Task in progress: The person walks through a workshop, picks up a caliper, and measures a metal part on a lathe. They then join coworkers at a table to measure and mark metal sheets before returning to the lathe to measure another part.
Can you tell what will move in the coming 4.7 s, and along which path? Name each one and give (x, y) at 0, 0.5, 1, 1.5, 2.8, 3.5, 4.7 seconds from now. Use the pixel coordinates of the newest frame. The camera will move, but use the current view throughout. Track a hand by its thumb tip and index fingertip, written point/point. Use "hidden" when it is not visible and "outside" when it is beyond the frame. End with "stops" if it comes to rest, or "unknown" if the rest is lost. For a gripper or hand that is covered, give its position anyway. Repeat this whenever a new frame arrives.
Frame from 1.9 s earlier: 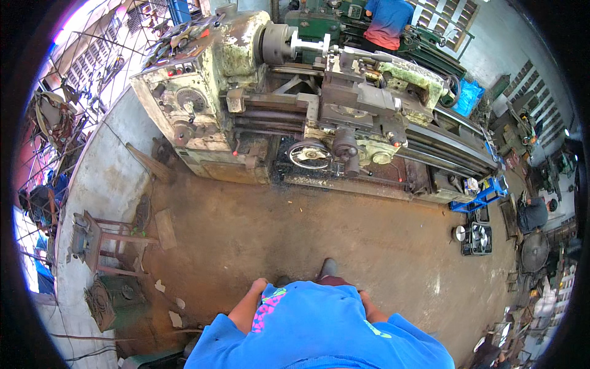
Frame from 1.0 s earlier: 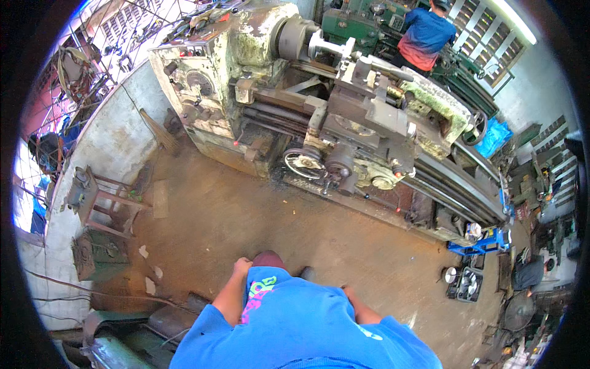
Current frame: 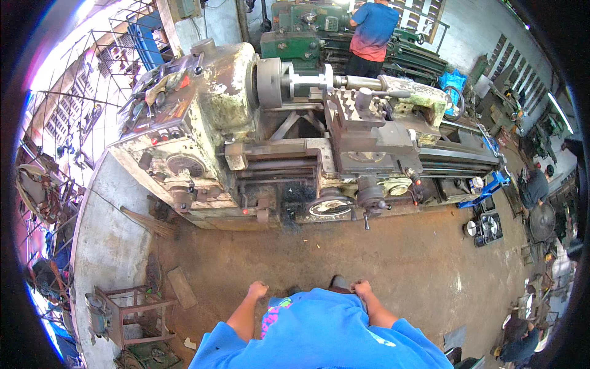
left hand: (269, 287)/(266, 289) (292, 294)/(286, 295) (293, 295)/(287, 295) (291, 295)/(284, 296) (291, 296)/(281, 297) (283, 291)/(272, 299) (250, 332)/(246, 333)
right hand: (351, 285)/(352, 287) (360, 286)/(362, 285) (355, 282)/(358, 281) (358, 282)/(360, 284) (369, 292)/(369, 292) (357, 278)/(357, 277) (337, 313)/(338, 314)

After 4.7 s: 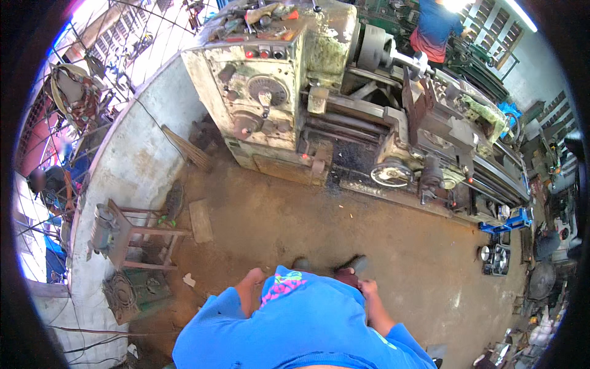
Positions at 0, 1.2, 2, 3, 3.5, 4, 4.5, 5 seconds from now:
left hand: (266, 280)/(261, 280) (264, 131)/(262, 128) (240, 42)/(239, 39) (274, 30)/(263, 33) (296, 225)/(293, 222) (345, 266)/(342, 261) (361, 279)/(357, 273) (406, 260)/(405, 257)
right hand: (359, 282)/(360, 283) (358, 296)/(357, 297) (333, 285)/(331, 286) (310, 301)/(309, 308) (332, 310)/(330, 310) (326, 358)/(324, 357) (346, 337)/(343, 336) (399, 329)/(392, 332)

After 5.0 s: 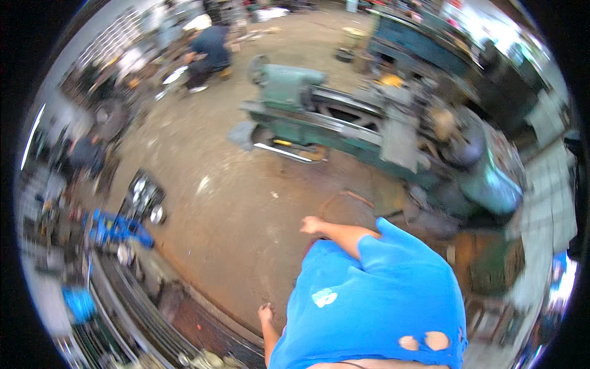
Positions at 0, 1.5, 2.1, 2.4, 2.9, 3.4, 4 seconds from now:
left hand: (270, 303)/(268, 303) (311, 294)/(312, 296) (321, 310)/(324, 308) (312, 330)/(317, 328) (305, 313)/(309, 312) (320, 293)/(324, 289) (323, 310)/(326, 309)
right hand: (299, 232)/(306, 228) (255, 226)/(255, 227) (239, 293)/(240, 292) (244, 293)/(244, 292) (247, 270)/(246, 267) (245, 283)/(246, 282) (237, 310)/(238, 310)

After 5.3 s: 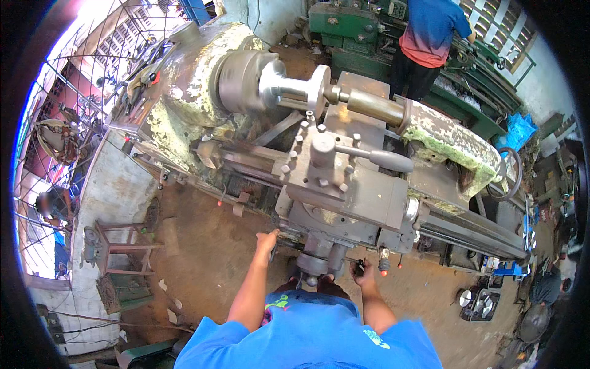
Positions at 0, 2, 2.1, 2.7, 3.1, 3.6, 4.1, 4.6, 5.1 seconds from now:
spoked lathe carriage handwheel: (288, 242) (287, 243) (287, 243) (260, 231) (277, 253) (277, 240) (284, 240) (289, 243) (296, 245)
left hand: (278, 231)/(266, 237) (274, 225)/(277, 233) (272, 224)/(276, 231) (267, 216)/(268, 223) (274, 229)/(278, 235) (285, 246)/(285, 249) (310, 261)/(312, 260) (280, 248)/(277, 250) (303, 258)/(302, 254)
right hand: (367, 259)/(361, 262) (386, 272)/(383, 270) (394, 269)/(392, 269) (389, 239)/(390, 240) (390, 239)/(391, 240) (401, 248)/(400, 250) (395, 253)/(399, 252) (396, 252)/(399, 254) (401, 253)/(404, 256)

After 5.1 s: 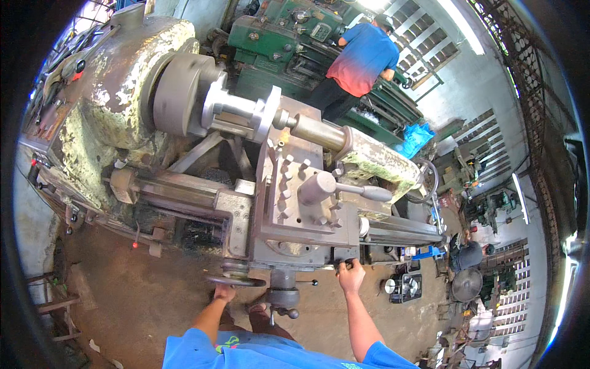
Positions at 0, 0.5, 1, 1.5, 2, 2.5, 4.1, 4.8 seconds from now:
left hand: (237, 290)/(232, 286) (154, 247)/(154, 246) (138, 239)/(140, 237) (161, 257)/(163, 258) (199, 335)/(199, 337) (189, 281)/(187, 278) (315, 323)/(312, 324) (375, 360)/(374, 356)
right hand: (343, 264)/(346, 265) (347, 264)/(350, 265) (351, 261)/(354, 257) (348, 256)/(356, 251) (348, 259)/(355, 254) (346, 267)/(348, 265) outside outside

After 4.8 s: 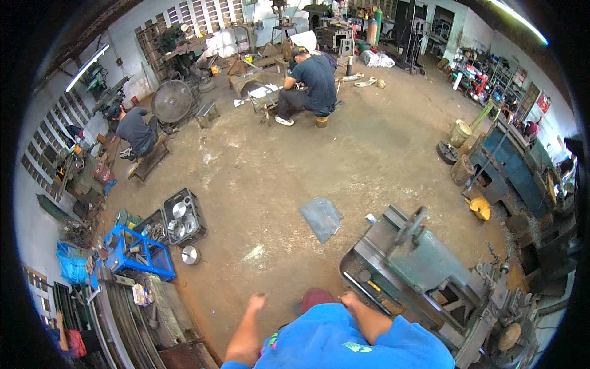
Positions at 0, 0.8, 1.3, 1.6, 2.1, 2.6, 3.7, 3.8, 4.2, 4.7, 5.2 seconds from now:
silver vernier caliper: hidden (269, 98) (269, 98) (269, 98) (269, 98) (269, 97) (200, 158) (195, 181) (199, 250) (208, 357) (206, 322)
left hand: (267, 298)/(263, 297) (227, 230)/(228, 233) (233, 190)/(235, 195) (213, 129)/(212, 134) (238, 148)/(240, 154) (242, 141)/(244, 146) (237, 197)/(239, 207) (226, 207)/(228, 218) (229, 265)/(233, 272) (248, 365)/(246, 365) (225, 305)/(223, 305)
right hand: (339, 296)/(342, 298) (311, 191)/(315, 195) (298, 148)/(301, 151) (278, 121)/(281, 123) (272, 109)/(276, 109) (275, 108)/(277, 108) (212, 145)/(214, 142) (204, 162)/(206, 159) (185, 228)/(185, 226) (187, 331)/(187, 332) (219, 322)/(224, 323)

